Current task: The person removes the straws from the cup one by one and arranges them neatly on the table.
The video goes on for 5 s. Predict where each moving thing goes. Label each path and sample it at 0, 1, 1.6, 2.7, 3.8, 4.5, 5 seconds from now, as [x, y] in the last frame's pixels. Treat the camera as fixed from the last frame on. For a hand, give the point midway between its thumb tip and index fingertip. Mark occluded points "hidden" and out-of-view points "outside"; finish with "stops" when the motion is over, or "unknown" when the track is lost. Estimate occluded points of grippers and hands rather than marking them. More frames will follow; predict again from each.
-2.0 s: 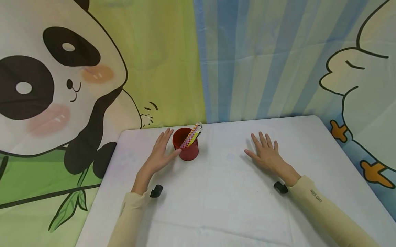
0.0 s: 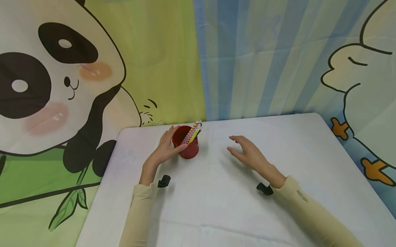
yellow straw: [194, 137] [194, 137] [194, 137] [193, 137] [198, 133] [208, 127] [233, 126]
right hand: [228, 144] [203, 134] [196, 132] [194, 132] [209, 121] [222, 115] [234, 111]

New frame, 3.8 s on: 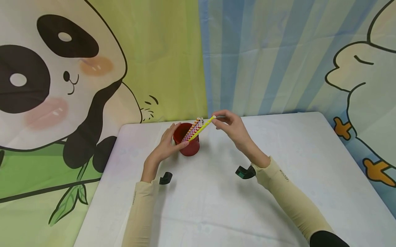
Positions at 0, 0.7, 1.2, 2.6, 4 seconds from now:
yellow straw: [200, 131] [209, 125] [236, 124] [241, 133] [238, 136]
right hand: [211, 119] [225, 113] [237, 109] [215, 134] [214, 136]

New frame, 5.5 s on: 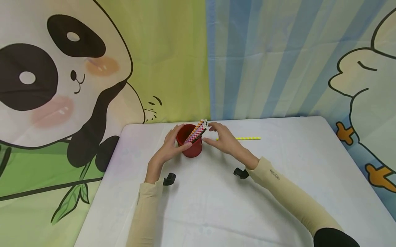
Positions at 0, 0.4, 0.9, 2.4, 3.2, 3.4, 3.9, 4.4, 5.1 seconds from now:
orange and white striped straw: [196, 128] [196, 128] [196, 128] [196, 128] [205, 116] [210, 112] [223, 104] [235, 113] [238, 134]
right hand: [204, 132] [200, 126] [196, 124] [199, 119] [210, 104] [215, 101] [229, 93] [228, 102] [218, 133]

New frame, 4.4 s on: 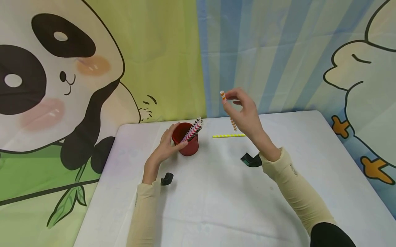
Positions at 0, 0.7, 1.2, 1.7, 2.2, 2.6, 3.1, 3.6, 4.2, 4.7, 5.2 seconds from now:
orange and white striped straw: [228, 111] [233, 131] [241, 142] [241, 142] [240, 142] [240, 142] [234, 142] stops
right hand: [221, 100] [213, 131] [216, 142] [218, 143] [218, 142] [218, 141] [212, 142] [204, 137] [194, 130] [191, 129] [190, 127]

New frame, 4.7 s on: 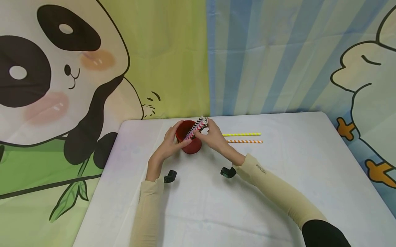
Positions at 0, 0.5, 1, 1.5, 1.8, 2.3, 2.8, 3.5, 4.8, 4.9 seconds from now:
black and white striped straw: [194, 127] [193, 128] [191, 127] [192, 128] [194, 126] [198, 124] [204, 118] [217, 107] [242, 147] [242, 148]
right hand: [195, 127] [195, 125] [194, 125] [194, 123] [197, 122] [202, 117] [209, 111] [223, 103] [227, 146] [227, 146]

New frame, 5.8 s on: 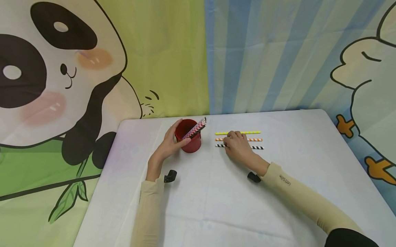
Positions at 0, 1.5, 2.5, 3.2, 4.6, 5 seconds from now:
right hand: [225, 146] [223, 142] [203, 123] [197, 124] [195, 121] [197, 117]

